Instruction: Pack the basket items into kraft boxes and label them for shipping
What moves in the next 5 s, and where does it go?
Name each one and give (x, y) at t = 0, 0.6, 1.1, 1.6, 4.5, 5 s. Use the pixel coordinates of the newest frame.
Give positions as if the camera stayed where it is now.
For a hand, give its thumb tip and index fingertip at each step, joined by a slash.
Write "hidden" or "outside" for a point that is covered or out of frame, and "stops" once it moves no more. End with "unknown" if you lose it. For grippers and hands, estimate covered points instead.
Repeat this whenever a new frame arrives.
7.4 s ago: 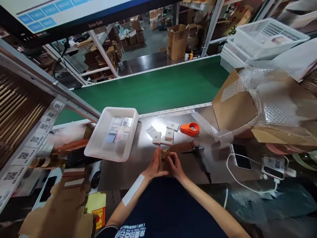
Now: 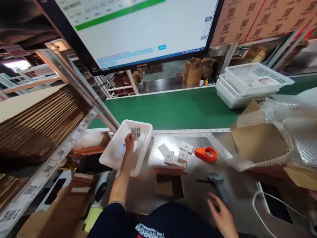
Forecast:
kraft mailer box: (169, 182) (170, 182) (177, 182) (177, 182) (178, 185) (178, 187)
small white product box: (183, 155) (183, 155) (183, 155) (203, 182) (179, 189) hidden
small white product box: (169, 157) (169, 157) (169, 157) (170, 159) (172, 190) hidden
small white product box: (187, 147) (187, 147) (187, 147) (187, 147) (200, 147) (199, 189)
right hand: (208, 199)/(208, 193) (176, 185)/(178, 188) (182, 153)/(186, 159) (204, 182)/(207, 183) (196, 154)/(200, 144) (196, 191)/(197, 180)

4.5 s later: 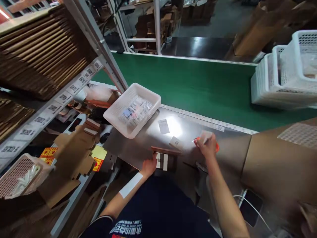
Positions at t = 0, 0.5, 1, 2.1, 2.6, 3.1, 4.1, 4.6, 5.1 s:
kraft mailer box: (165, 159) (165, 160) (165, 157) (165, 161) (165, 160) (165, 161) (164, 167) (173, 159) (184, 158)
small white product box: (205, 138) (183, 169) (180, 175) (171, 163) hidden hidden hidden hidden hidden
small white product box: (175, 143) (175, 143) (175, 143) (199, 150) (168, 164) (167, 165) hidden hidden hidden
left hand: (155, 161)/(156, 155) (168, 166)/(170, 168) (166, 166)/(166, 167) (148, 159)/(150, 155) (152, 152)/(155, 144) (154, 152)/(155, 152) (151, 172)/(155, 149) (160, 150)/(162, 141) (173, 166)/(176, 143)
right hand: (196, 142)/(206, 135) (179, 170)/(186, 162) (180, 173)/(185, 168) (193, 152)/(198, 150) (172, 161)/(178, 161) (179, 163)/(178, 155) (176, 177)/(176, 155) (187, 171)/(198, 150) unknown

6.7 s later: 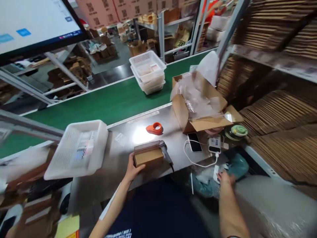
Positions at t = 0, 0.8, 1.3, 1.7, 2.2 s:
kraft mailer box: (149, 155) (139, 166) (142, 175) (146, 168) (159, 167)
left hand: (145, 164)/(137, 154) (134, 173)/(137, 160) (137, 175)/(139, 161) (135, 174)/(142, 168) (130, 180)/(131, 169)
right hand: (229, 162)/(235, 167) (145, 165)/(136, 156) (148, 176)/(140, 161) (144, 157)/(143, 156) (158, 173)/(166, 161)

